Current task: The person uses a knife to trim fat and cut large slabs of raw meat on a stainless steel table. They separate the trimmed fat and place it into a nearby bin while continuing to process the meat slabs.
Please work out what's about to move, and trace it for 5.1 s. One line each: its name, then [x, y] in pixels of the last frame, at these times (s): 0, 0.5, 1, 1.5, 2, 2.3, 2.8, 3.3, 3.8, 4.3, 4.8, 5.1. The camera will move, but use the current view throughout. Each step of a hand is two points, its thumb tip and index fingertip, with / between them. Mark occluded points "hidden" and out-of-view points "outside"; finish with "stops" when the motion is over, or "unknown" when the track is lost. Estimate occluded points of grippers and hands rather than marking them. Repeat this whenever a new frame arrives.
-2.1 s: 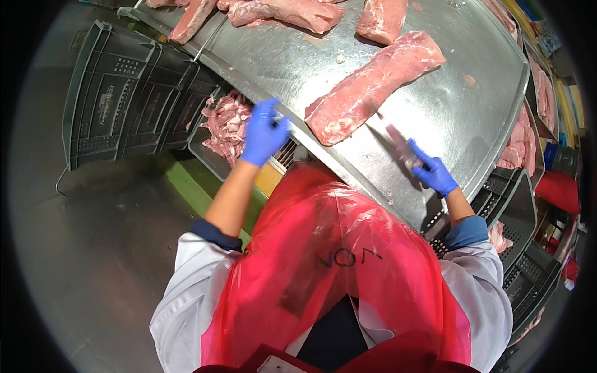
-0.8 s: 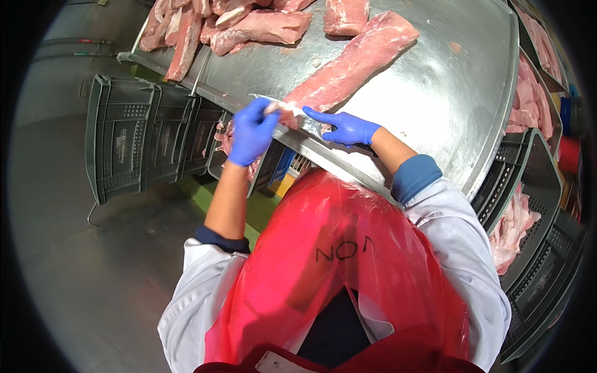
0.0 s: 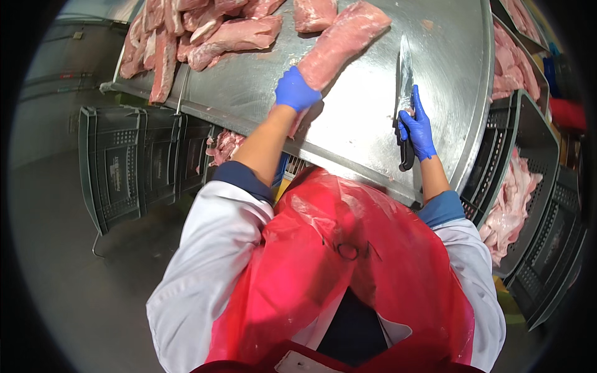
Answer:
black-handled butcher knife: [405, 98] [455, 146] [461, 143] [424, 136] [428, 118] [414, 123] [448, 182] [415, 111] [390, 134] [377, 101] [395, 105] [388, 133]
long raw pork loin: [326, 58] [397, 88] [403, 82] [374, 87] [377, 89] [377, 91] [370, 93] stops
thin pink meat trimming: hidden hidden hidden hidden hidden hidden hidden [417, 86] [419, 76] [409, 74] [357, 50] [306, 80]
left hand: [317, 92]/[299, 72] [372, 104]/[382, 73] [384, 81]/[385, 61] [360, 91]/[353, 74] [366, 94]/[358, 76] [366, 98]/[360, 78] [405, 115]/[406, 101] [408, 88]/[403, 85] [416, 74]/[411, 72] [426, 64]/[419, 62] [345, 20]/[343, 27] [299, 80]/[297, 82]
right hand: [401, 113]/[416, 90] [439, 165]/[462, 150] [447, 156]/[472, 147] [406, 146]/[436, 137] [419, 120]/[445, 113] [400, 131]/[429, 120] [432, 198]/[460, 182] [407, 121]/[430, 103] [382, 140]/[404, 113] [374, 107]/[390, 83] [392, 118]/[409, 92] [385, 150]/[401, 122]

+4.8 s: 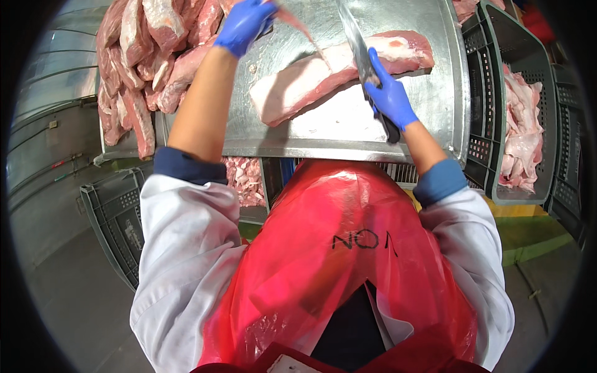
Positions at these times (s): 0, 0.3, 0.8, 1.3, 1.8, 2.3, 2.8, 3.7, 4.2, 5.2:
black-handled butcher knife: [366, 67] [371, 98] [359, 78] [350, 122] [394, 76] [347, 93] [331, 71] [327, 116] [297, 93] [257, 111]
long raw pork loin: [338, 71] [341, 71] [342, 68] [342, 60] [334, 59] [331, 62] stops
thin pink meat trimming: [300, 30] [271, 81] [273, 77] [272, 75] [264, 73] [264, 73] hidden hidden hidden hidden
wide strip of pork fat: hidden hidden hidden [338, 66] [327, 60] [311, 68] [316, 65] [293, 62] [276, 63] [168, 90]
left hand: [277, 8]/[279, 14] [264, 83]/[264, 86] [270, 79]/[268, 83] [266, 76]/[265, 81] [328, 71]/[324, 56] [306, 73]/[309, 63] [308, 67]/[314, 55] [302, 31]/[309, 25] [297, 21]/[307, 17] [136, 51]/[141, 32]
right hand: [368, 82]/[374, 48] [375, 116]/[379, 82] [359, 93]/[368, 61] [357, 136]/[360, 101] [392, 100]/[405, 67] [349, 103]/[351, 69] [332, 81]/[333, 51] [330, 125]/[322, 91] [304, 106]/[295, 75] [269, 119]/[251, 96]

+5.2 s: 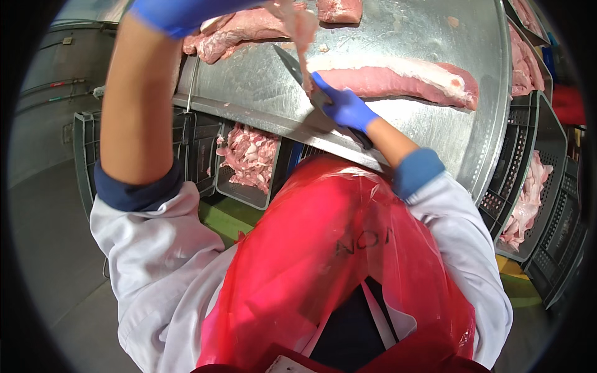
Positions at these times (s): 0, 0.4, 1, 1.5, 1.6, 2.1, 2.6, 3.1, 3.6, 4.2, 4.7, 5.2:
black-handled butcher knife: [319, 96] [404, 128] [449, 133] [451, 113] [456, 100] [431, 128] [454, 172] [452, 90] [433, 99] [416, 94] [399, 144] [429, 93]
wide strip of pork fat: [300, 30] [195, 117] hidden hidden hidden hidden hidden hidden hidden hidden hidden hidden
long strip of pork fat: hidden hidden hidden hidden hidden hidden hidden [441, 66] [432, 68] [423, 63] [384, 34] [364, 66]
left hand: outside [122, 133]/[123, 128] [270, 95]/[272, 70] [386, 95]/[399, 66] [387, 93]/[401, 66] [384, 98]/[397, 71] [436, 98]/[430, 77] [439, 69]/[427, 66] [435, 59]/[430, 58] [445, 52]/[438, 52] outside [370, 81]/[380, 53]
right hand: [329, 109]/[319, 78] [412, 146]/[414, 112] [442, 144]/[464, 129] [442, 120]/[465, 109] [449, 107]/[471, 96] [423, 133]/[449, 120] [441, 187]/[465, 170] [448, 93]/[466, 82] [427, 109]/[439, 84] [414, 95]/[426, 71] [400, 158]/[411, 125] [427, 100]/[441, 76]

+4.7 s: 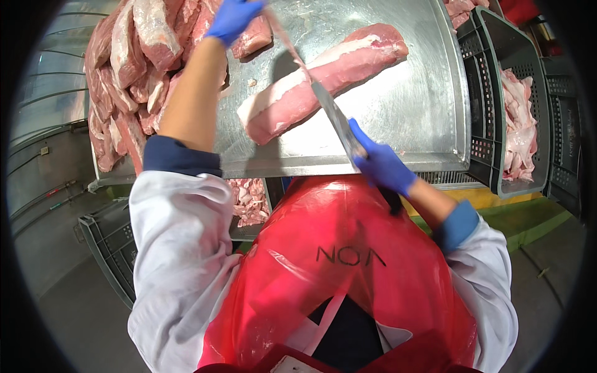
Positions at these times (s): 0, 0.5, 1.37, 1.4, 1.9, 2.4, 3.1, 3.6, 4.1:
black-handled butcher knife: [350, 142] [360, 73] [315, 106] [316, 109] [324, 146] [282, 129] [364, 88] [391, 36] [403, 81]
long raw pork loin: [322, 82] [325, 86] [318, 91] stops
long strip of pork fat: [287, 43] [290, 81] [293, 92] [291, 93] [267, 110] [227, 122] [181, 187] hidden hidden
left hand: [263, 3]/[264, 2] [302, 92]/[299, 60] [300, 69]/[309, 58] [299, 68]/[308, 58] [267, 72]/[272, 63] [222, 71]/[220, 59] [131, 248]/[124, 236] [219, 169]/[208, 154] [271, 143]/[254, 128]
right hand: [357, 154]/[353, 118] [363, 81]/[364, 49] [320, 119]/[313, 88] [317, 116]/[310, 86] [329, 149]/[312, 120] [293, 138]/[277, 111] [378, 108]/[365, 75] [400, 46]/[382, 17] [403, 91]/[400, 60]

